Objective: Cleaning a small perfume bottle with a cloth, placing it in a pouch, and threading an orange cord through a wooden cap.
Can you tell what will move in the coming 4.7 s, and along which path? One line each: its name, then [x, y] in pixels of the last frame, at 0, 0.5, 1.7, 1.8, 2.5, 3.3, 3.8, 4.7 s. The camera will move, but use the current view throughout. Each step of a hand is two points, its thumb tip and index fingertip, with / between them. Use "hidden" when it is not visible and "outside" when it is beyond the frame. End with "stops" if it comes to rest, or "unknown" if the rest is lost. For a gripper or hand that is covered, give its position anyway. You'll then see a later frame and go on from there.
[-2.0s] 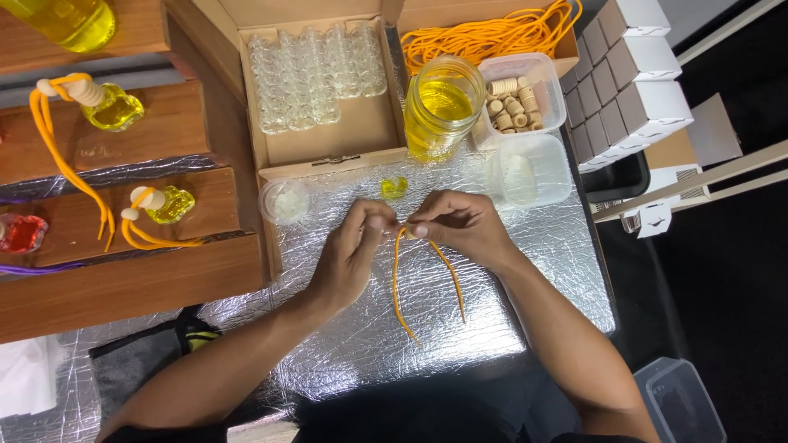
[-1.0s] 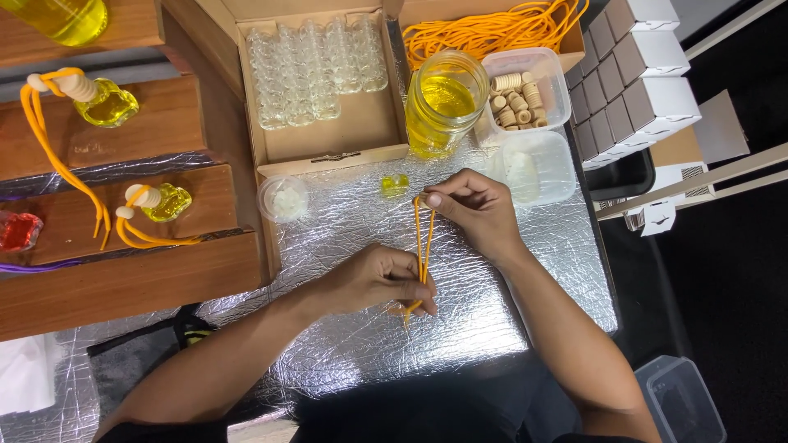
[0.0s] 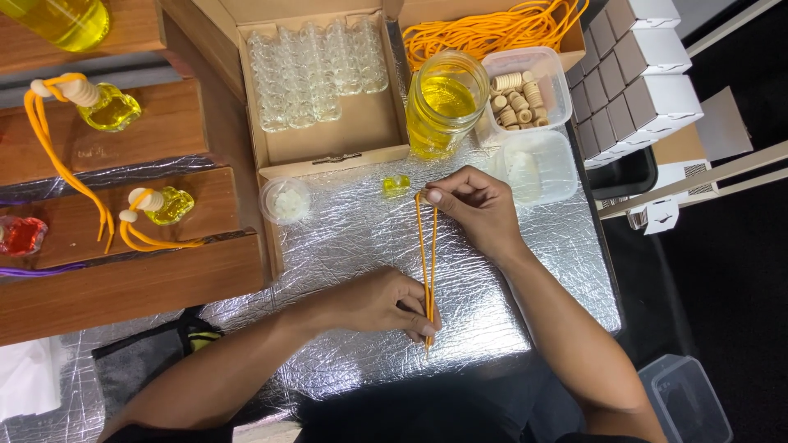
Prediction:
orange cord: [427, 261] [428, 261] [409, 203] [408, 202] [407, 205] [409, 199] [406, 199] [401, 200]
small bottle of yellow perfume: [395, 186] [395, 186] [395, 186] [395, 186] [392, 182] [414, 231] [410, 226] [409, 220]
left hand: [437, 337]/[433, 331] [435, 340]/[430, 333] [425, 270]/[426, 255] [416, 254]/[406, 224] [409, 237]/[398, 196] [415, 252]/[406, 242] [413, 245]/[403, 213] [403, 222]/[409, 211]
right hand: [429, 194]/[430, 186] [429, 189]/[424, 180] [433, 186]/[430, 175] [433, 188]/[430, 177] [430, 190]/[427, 179] [429, 193]/[428, 180] [426, 205]/[426, 190] [419, 212]/[421, 194]

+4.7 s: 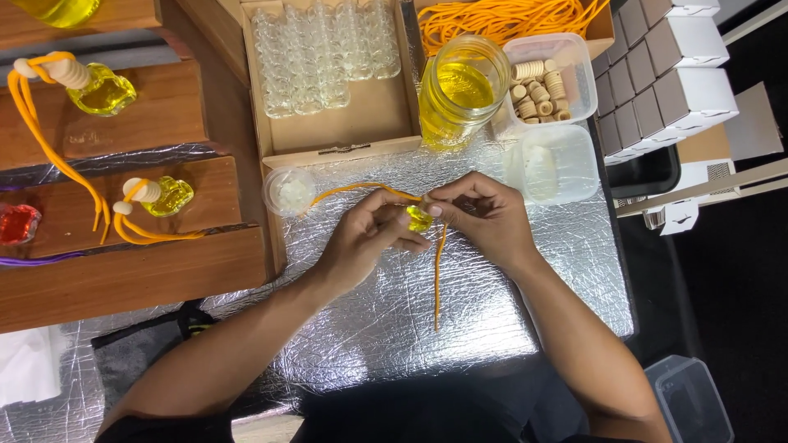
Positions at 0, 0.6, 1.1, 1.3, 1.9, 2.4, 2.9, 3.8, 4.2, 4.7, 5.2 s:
left hand: [411, 220]/[417, 208] [411, 225]/[422, 213] [414, 223]/[425, 208] [418, 230]/[420, 211] [418, 229]/[417, 209] [419, 242]/[412, 211] [402, 211]/[414, 200] [419, 245]/[412, 215] [415, 226]/[424, 222] [419, 237]/[421, 212] [420, 241]/[417, 213]

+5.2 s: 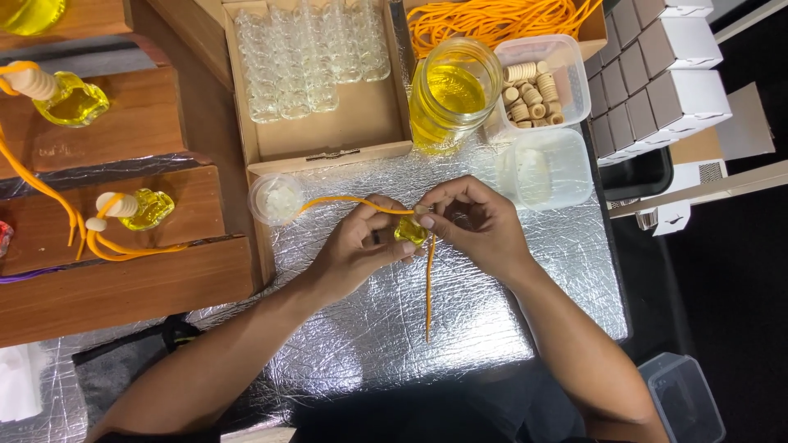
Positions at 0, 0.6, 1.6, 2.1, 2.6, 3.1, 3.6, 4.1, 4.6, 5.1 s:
small bottle of yellow perfume: [410, 231] [409, 228] [413, 229] [413, 226] [411, 221] [418, 209] stops
left hand: [413, 252]/[409, 222] [405, 236]/[406, 218] [413, 243]/[425, 224] [413, 246]/[419, 221] [407, 238]/[413, 217] [390, 238]/[395, 229] [300, 266]/[331, 241] [329, 279]/[359, 269] [310, 267]/[315, 246] [359, 301]/[380, 300]
right hand: [419, 221]/[423, 198] [419, 221]/[423, 198] [425, 216]/[411, 202] [422, 219]/[412, 205] [421, 212]/[412, 194] [423, 212]/[421, 184] [420, 298]/[408, 285] [424, 289]/[415, 281] stops

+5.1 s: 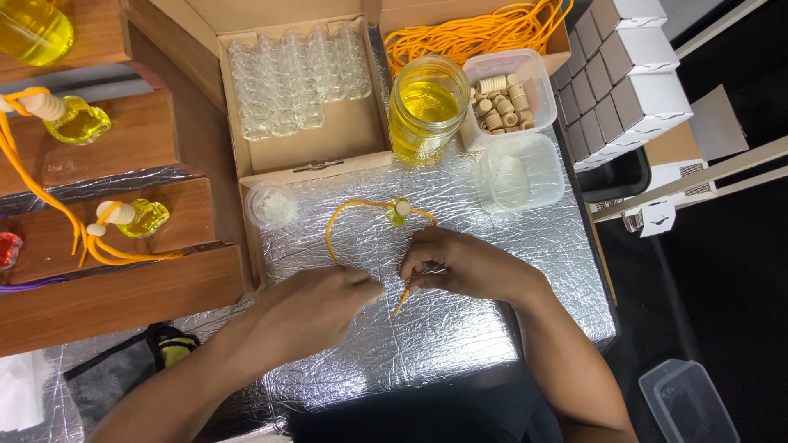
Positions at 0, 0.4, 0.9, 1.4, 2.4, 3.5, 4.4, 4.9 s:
orange cord: [382, 204] [384, 206] [382, 208] [386, 220] [391, 258] stops
left hand: [344, 302]/[365, 301] [316, 272]/[344, 266] [323, 278]/[342, 271] [379, 236]/[379, 233] [386, 245]/[381, 219] [387, 246]/[397, 247] stops
right hand: [410, 290]/[398, 282] [405, 290]/[399, 279] [407, 270]/[406, 266] [409, 228]/[410, 222] [394, 239]/[386, 232] [400, 233]/[390, 228] [397, 237]/[391, 232] [415, 226]/[402, 218]

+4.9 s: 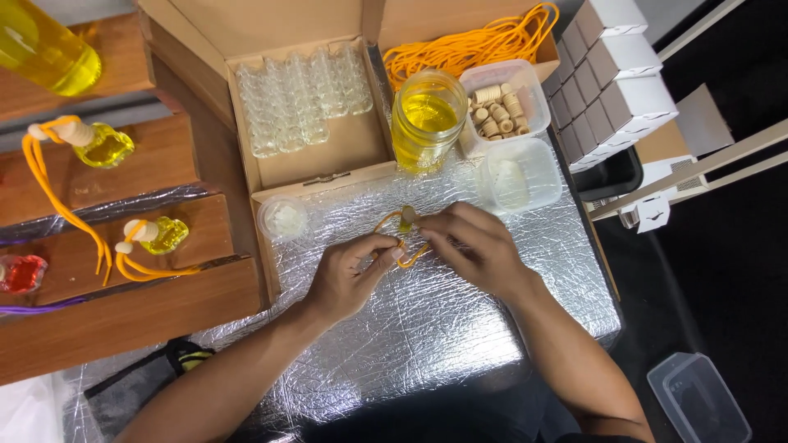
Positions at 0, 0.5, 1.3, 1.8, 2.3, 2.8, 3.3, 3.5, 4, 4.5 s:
orange cord: [406, 262] [419, 250] [415, 256] [415, 252] [400, 258] [407, 258] [407, 258] [407, 258] [403, 260] [399, 260]
small wooden bead: hidden hidden hidden hidden [412, 230] [422, 211] [427, 222] [428, 222] [405, 237] [395, 238]
right hand: [423, 230]/[412, 223] [505, 101]/[502, 100] [471, 108]/[464, 99] [464, 208]/[462, 190] [421, 222]/[405, 228] [426, 213]/[419, 201] [428, 224]/[422, 214] [429, 224]/[422, 213] [409, 235]/[406, 227] [399, 239]/[392, 226]

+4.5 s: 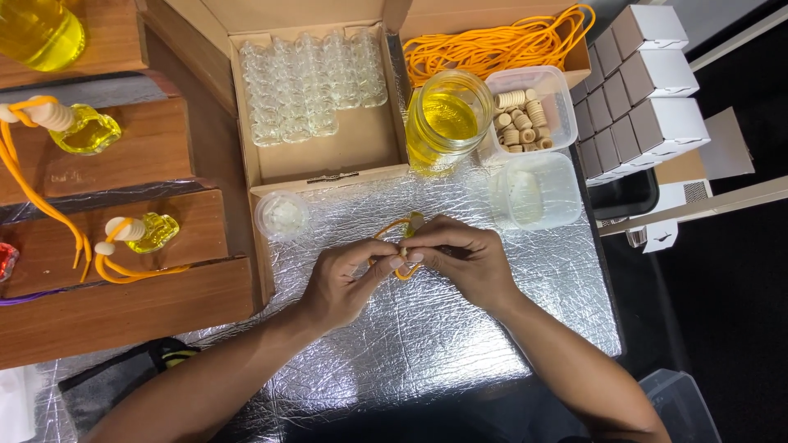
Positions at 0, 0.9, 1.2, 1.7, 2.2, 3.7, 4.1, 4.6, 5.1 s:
orange cord: [405, 273] [409, 270] [409, 273] [422, 250] [431, 250] [382, 299] [384, 301] [390, 298] [389, 308]
small wooden bead: [404, 252] [405, 251] [406, 253] [408, 257] [410, 254] [402, 262] [406, 256] [411, 249] [417, 241]
left hand: [393, 262]/[404, 262] [397, 263]/[407, 257] [399, 264]/[409, 255] [402, 264]/[407, 255] [385, 252]/[388, 272] [395, 273]/[401, 247] [402, 273]/[378, 248] [408, 280]/[402, 259] [408, 294]/[414, 293]
right hand: [409, 254]/[402, 240] [410, 250]/[407, 244] [407, 255]/[407, 252] [440, 237]/[440, 239] [469, 244]/[471, 244] [426, 267]/[416, 270] [412, 269]/[403, 259] [415, 250]/[408, 248] [421, 246]/[415, 248]

